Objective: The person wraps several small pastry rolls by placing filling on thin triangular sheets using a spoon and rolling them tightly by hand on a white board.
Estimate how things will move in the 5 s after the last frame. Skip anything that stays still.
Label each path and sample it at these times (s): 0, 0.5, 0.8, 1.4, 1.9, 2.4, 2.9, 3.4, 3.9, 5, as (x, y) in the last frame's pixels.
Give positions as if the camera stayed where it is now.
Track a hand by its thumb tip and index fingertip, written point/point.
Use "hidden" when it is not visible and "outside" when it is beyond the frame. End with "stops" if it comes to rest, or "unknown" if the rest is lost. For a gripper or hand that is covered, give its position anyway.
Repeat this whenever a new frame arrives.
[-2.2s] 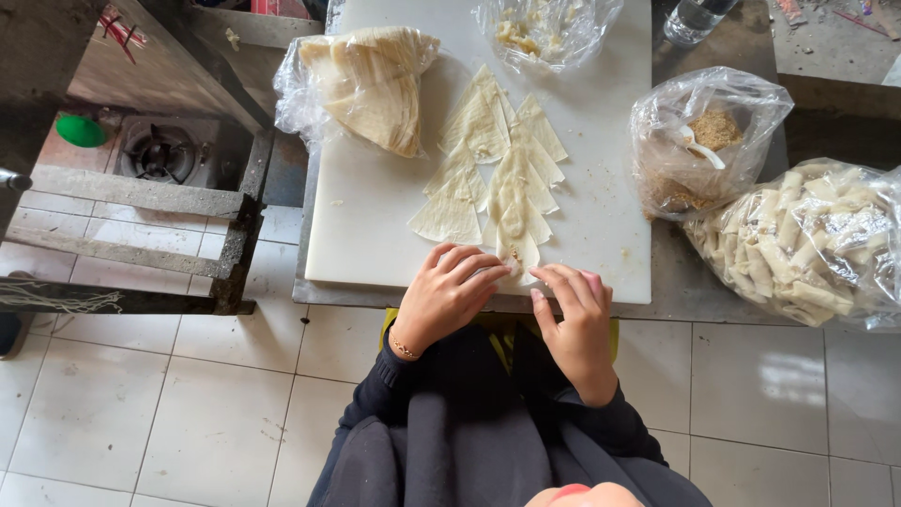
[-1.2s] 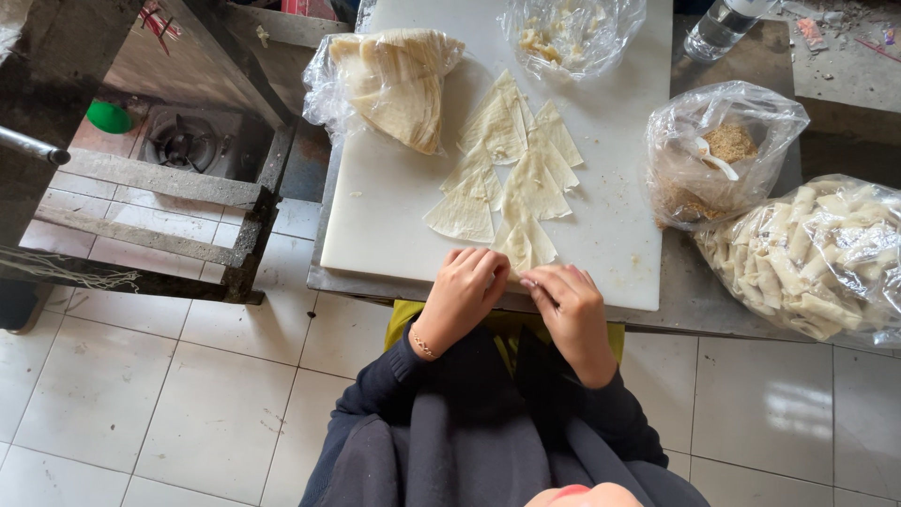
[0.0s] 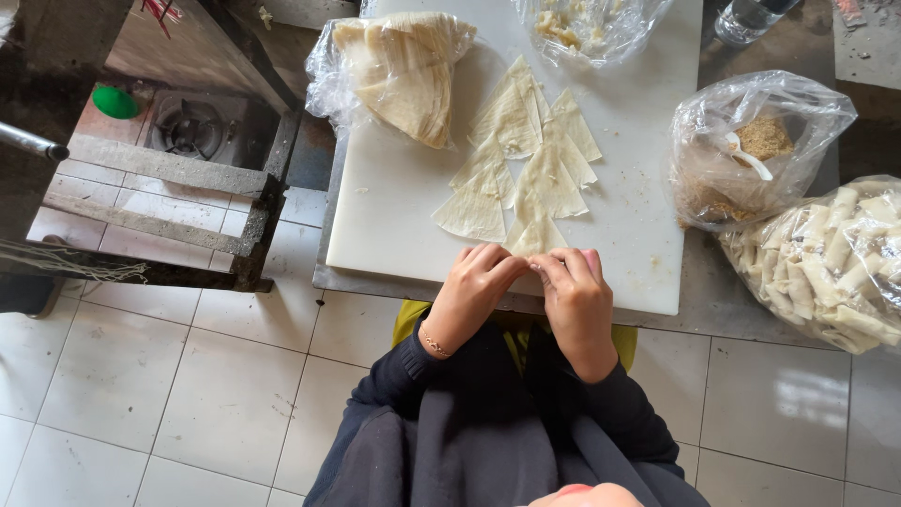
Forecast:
thin triangular pastry wrapper: (531, 246) (533, 246) (531, 244) (526, 237) (522, 230) (525, 224) (539, 218) hidden hidden hidden
thin triangular pastry wrapper: (553, 194) (553, 194) (553, 194) (553, 194) (553, 194) (553, 194) (553, 194) (551, 251) stops
left hand: (519, 273)/(523, 264) (525, 269)/(528, 254) (524, 264)/(523, 255) (519, 261)/(523, 239) (521, 261)/(523, 227) (520, 263)/(520, 224) (515, 260)/(512, 210) (523, 267)/(534, 237) (540, 292)/(548, 276) (518, 286)/(543, 272)
right hand: (538, 266)/(536, 255) (535, 267)/(535, 253) (540, 261)/(534, 250) (540, 248)/(530, 234) (534, 241)/(533, 221) (540, 251)/(532, 205) (539, 222)/(548, 212) outside (742, 161)/(755, 156) (782, 169)/(781, 157)

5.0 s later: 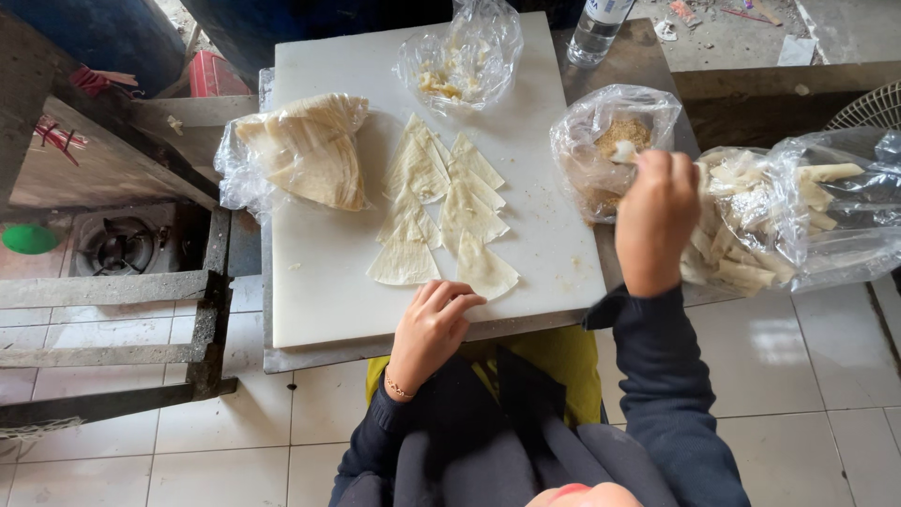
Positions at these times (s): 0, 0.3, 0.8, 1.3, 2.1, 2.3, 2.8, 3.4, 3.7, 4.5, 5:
white plastic spoon: (629, 155) (622, 146) (632, 199) (511, 291) (621, 172) stops
left hand: (459, 317)/(477, 299) (462, 311)/(475, 296) (457, 310)/(469, 296) (455, 310)/(464, 294) (447, 298)/(443, 288) (447, 306)/(440, 294) (466, 310)/(466, 287) (473, 307)/(475, 288) (471, 308)/(472, 304) (475, 320)/(481, 309) (471, 307)/(481, 296)
right hand: (648, 166)/(644, 156) (638, 157)/(635, 150) (659, 238)/(654, 226) (548, 318)/(543, 308) (637, 186)/(637, 172) (639, 189)/(645, 159) (522, 289)/(518, 272) (506, 294)/(495, 274) (497, 318)/(491, 291) (491, 319)/(492, 308) (489, 309)/(492, 298)

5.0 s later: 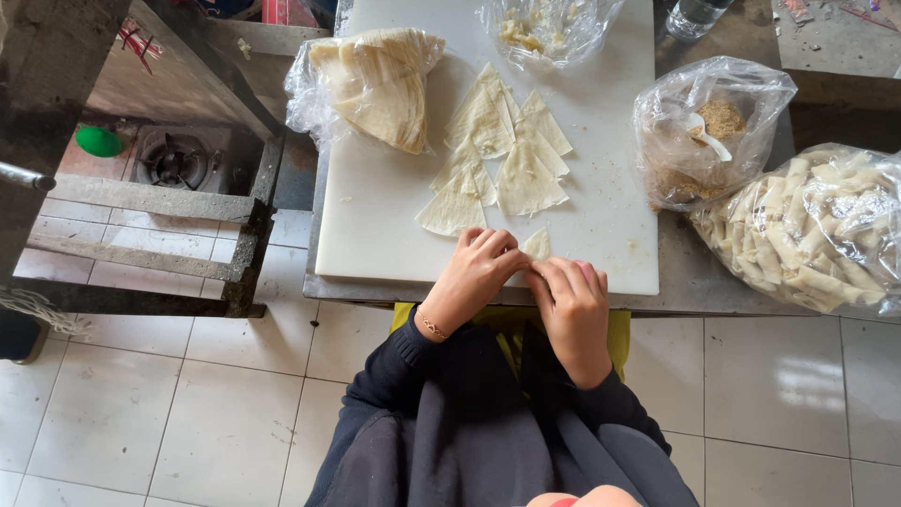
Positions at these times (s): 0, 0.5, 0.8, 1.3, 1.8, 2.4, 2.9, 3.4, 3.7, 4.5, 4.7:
left hand: (515, 267)/(528, 258) (519, 270)/(535, 250) (516, 266)/(532, 253) (521, 264)/(534, 246) (525, 262)/(533, 237) (525, 263)/(535, 234) (522, 244)/(543, 214) (535, 252)/(542, 224) (483, 213)/(490, 202) (504, 282)/(505, 277) (502, 277)/(501, 274)
right hand: (534, 272)/(539, 261) (538, 264)/(540, 256) (540, 265)/(541, 254) (539, 259)/(540, 246) (538, 256)/(542, 245) (536, 253)/(545, 235) (585, 264)/(603, 234) (884, 263)/(889, 271) outside (745, 143)/(742, 144) (719, 142)/(718, 139)

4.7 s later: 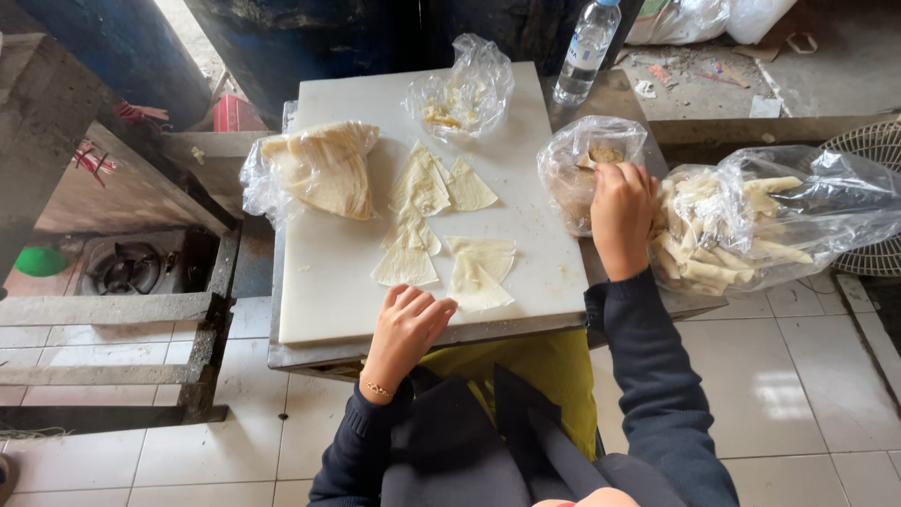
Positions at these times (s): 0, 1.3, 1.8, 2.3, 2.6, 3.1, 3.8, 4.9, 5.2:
white plastic spoon: (594, 165) (503, 301) (498, 300) (600, 206) (591, 163) (581, 175) stops
left hand: (452, 309)/(450, 307) (449, 309)/(446, 306) (448, 310)/(445, 306) (449, 316)/(463, 290) (451, 318)/(462, 306) (457, 321)/(460, 312) (462, 320)/(463, 304) (463, 298)/(462, 289) (460, 295)/(459, 290)
right hand: (599, 171)/(598, 169) (547, 311)/(546, 306) (536, 310)/(526, 314) (628, 244)/(623, 242) (598, 200)/(600, 175) (516, 294)/(524, 284) (479, 320)/(471, 295) (473, 297)/(469, 285) (469, 293)/(473, 288)

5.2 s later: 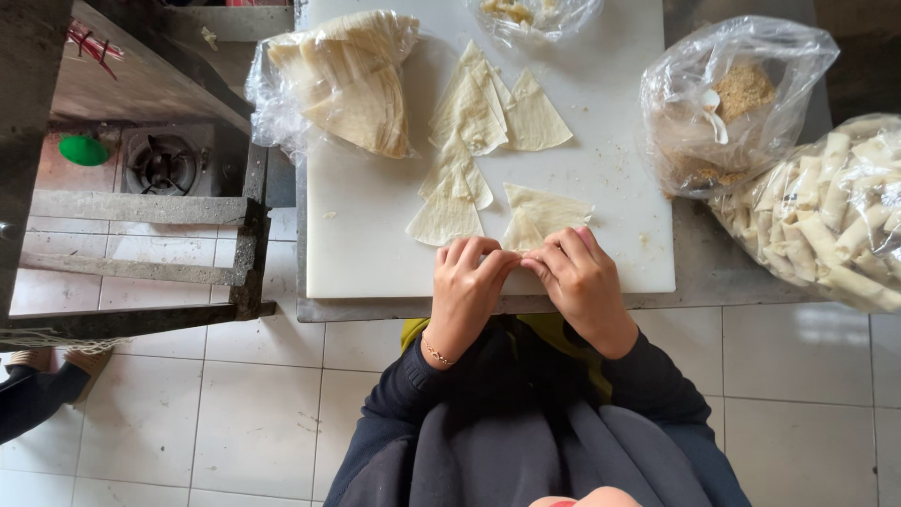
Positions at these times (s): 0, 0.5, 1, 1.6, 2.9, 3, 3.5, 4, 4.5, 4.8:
thin triangular pastry wrapper: (521, 246) (524, 248) (523, 245) (518, 238) (514, 226) (510, 221) (513, 205) (518, 208) (521, 206) (540, 189)
left hand: (515, 261)/(513, 255) (519, 267)/(520, 257) (516, 265)/(519, 253) (510, 258)/(518, 237) (510, 257)/(509, 222) (509, 256)/(506, 218) (511, 243)/(499, 198) (515, 226)/(514, 206) (520, 229)/(513, 195) (534, 247)/(530, 197)
right hand: (525, 259)/(531, 254) (531, 267)/(532, 255) (529, 259)/(528, 253) (526, 245)/(525, 233) (529, 230)/(529, 212) (532, 231)/(526, 213) (547, 226)/(518, 179) (523, 211)/(521, 192) (530, 217)/(528, 199) (554, 201)/(560, 184)

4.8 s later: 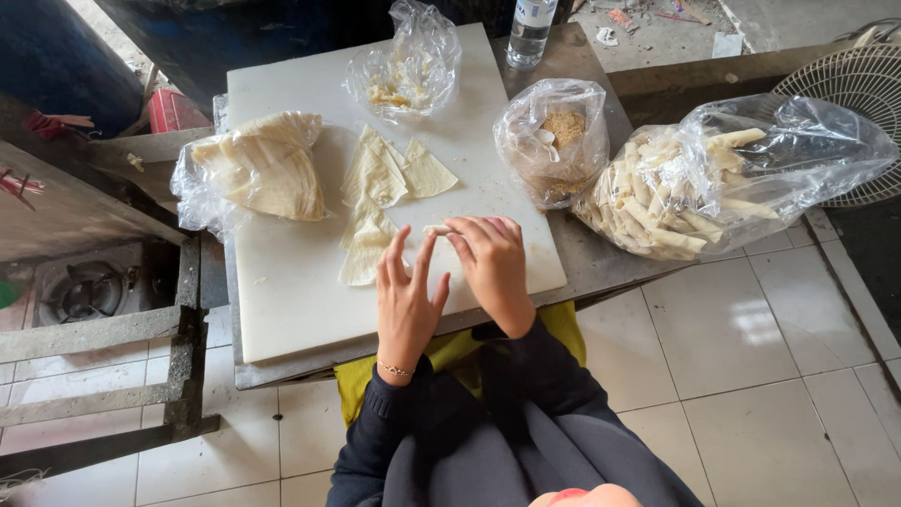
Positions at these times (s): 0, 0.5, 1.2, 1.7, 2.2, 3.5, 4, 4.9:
white plastic spoon: (549, 144) (549, 144) (551, 146) (565, 133) (593, 174) (482, 291) (478, 288) (532, 248)
thin triangular pastry wrapper: (441, 230) (787, 150) hidden hidden hidden hidden hidden hidden
thin triangular pastry wrapper: hidden (456, 253) (462, 270) (465, 271) (463, 272) (443, 285) stops
left hand: (444, 276)/(429, 234) (467, 299)/(457, 280) (459, 302)/(454, 299) (459, 298)/(457, 290) (444, 296)/(450, 280) (429, 317)/(426, 303) (431, 321)/(427, 310) (429, 321)/(427, 317)
right hand: (452, 236)/(453, 222) (786, 176)/(818, 156) (568, 151)/(569, 140) (572, 144)/(571, 132) (611, 200)/(608, 185) (519, 302)/(508, 303) (522, 301)/(510, 306) (580, 273)/(577, 261)

